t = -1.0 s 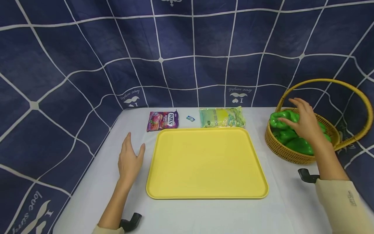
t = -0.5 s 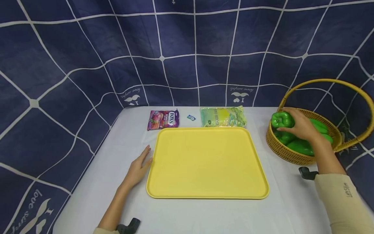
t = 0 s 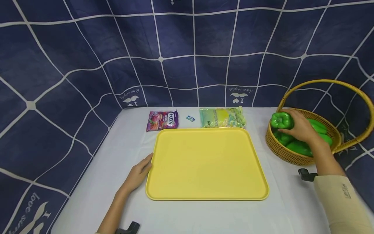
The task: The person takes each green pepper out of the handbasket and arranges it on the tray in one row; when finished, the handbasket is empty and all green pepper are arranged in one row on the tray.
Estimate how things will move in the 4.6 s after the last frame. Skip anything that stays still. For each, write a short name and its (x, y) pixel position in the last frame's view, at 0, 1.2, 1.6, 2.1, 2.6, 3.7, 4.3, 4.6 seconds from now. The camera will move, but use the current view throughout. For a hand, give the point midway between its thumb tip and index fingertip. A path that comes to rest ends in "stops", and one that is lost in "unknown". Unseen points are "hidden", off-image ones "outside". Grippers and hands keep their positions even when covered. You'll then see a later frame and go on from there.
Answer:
green bell pepper: (282, 121) (215, 120) (189, 129) (166, 137) (160, 138) stops
right hand: (281, 120) (213, 120) (186, 127) (162, 134) (155, 134) (159, 132) (214, 124) (256, 123)

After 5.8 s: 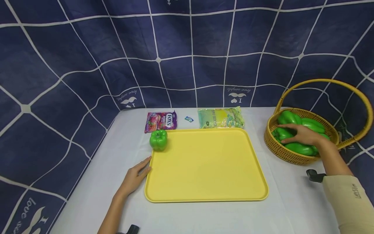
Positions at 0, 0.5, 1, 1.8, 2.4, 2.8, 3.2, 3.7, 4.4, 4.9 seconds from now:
green bell pepper: (283, 135) (283, 134) (288, 127) (232, 125) (194, 136) (186, 138) (179, 138) stops
right hand: (280, 134) (283, 132) (293, 127) (234, 124) (193, 135) (184, 134) (177, 135) (175, 135) (176, 135) (212, 130)

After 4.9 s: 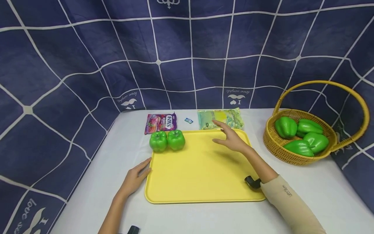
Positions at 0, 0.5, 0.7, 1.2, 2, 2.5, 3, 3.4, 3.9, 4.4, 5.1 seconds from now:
green bell pepper: (299, 148) (299, 148) (299, 148) (298, 147) (290, 144) (289, 144) (290, 141) (292, 140) (288, 131) (254, 129) (203, 133)
right hand: (212, 131) (265, 135) (290, 136) (304, 142) (298, 142) (295, 143) (297, 141) (300, 138) (293, 129) (250, 125) (197, 133)

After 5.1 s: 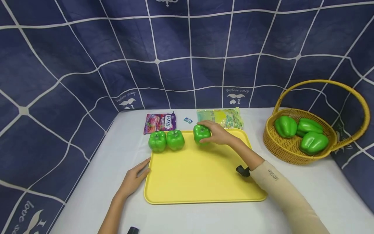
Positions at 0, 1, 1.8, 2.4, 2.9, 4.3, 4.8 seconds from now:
green bell pepper: (202, 133) (192, 137) stops
green bell pepper: (314, 142) (314, 142) (314, 142) (314, 142) (309, 140) (304, 143) (304, 144)
right hand: (197, 133) (186, 137) (199, 134) (263, 127) (306, 130) (305, 133) (304, 138)

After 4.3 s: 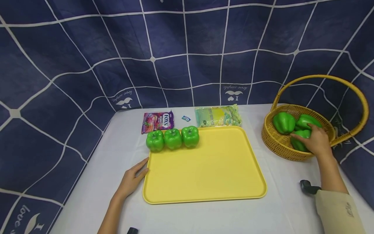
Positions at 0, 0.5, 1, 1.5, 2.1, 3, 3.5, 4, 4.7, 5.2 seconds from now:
green bell pepper: (302, 140) (302, 140) (302, 134) (300, 126) (253, 122) (210, 135) stops
right hand: (304, 129) (302, 134) (304, 128) (303, 124) (253, 121) (207, 135) (204, 134) (204, 134) (206, 133) (253, 122)

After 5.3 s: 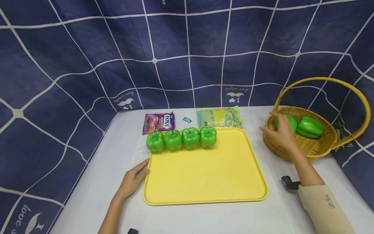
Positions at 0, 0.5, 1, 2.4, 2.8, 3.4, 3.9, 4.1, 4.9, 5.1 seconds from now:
green bell pepper: (287, 124) (285, 125) (284, 124) (287, 128) (288, 126) (267, 124) (232, 135) (229, 137) (225, 137) (225, 137)
right hand: (266, 120) (288, 115) (283, 117) (289, 125) (290, 125) (269, 124) (231, 134) (227, 136) (224, 135) (223, 135)

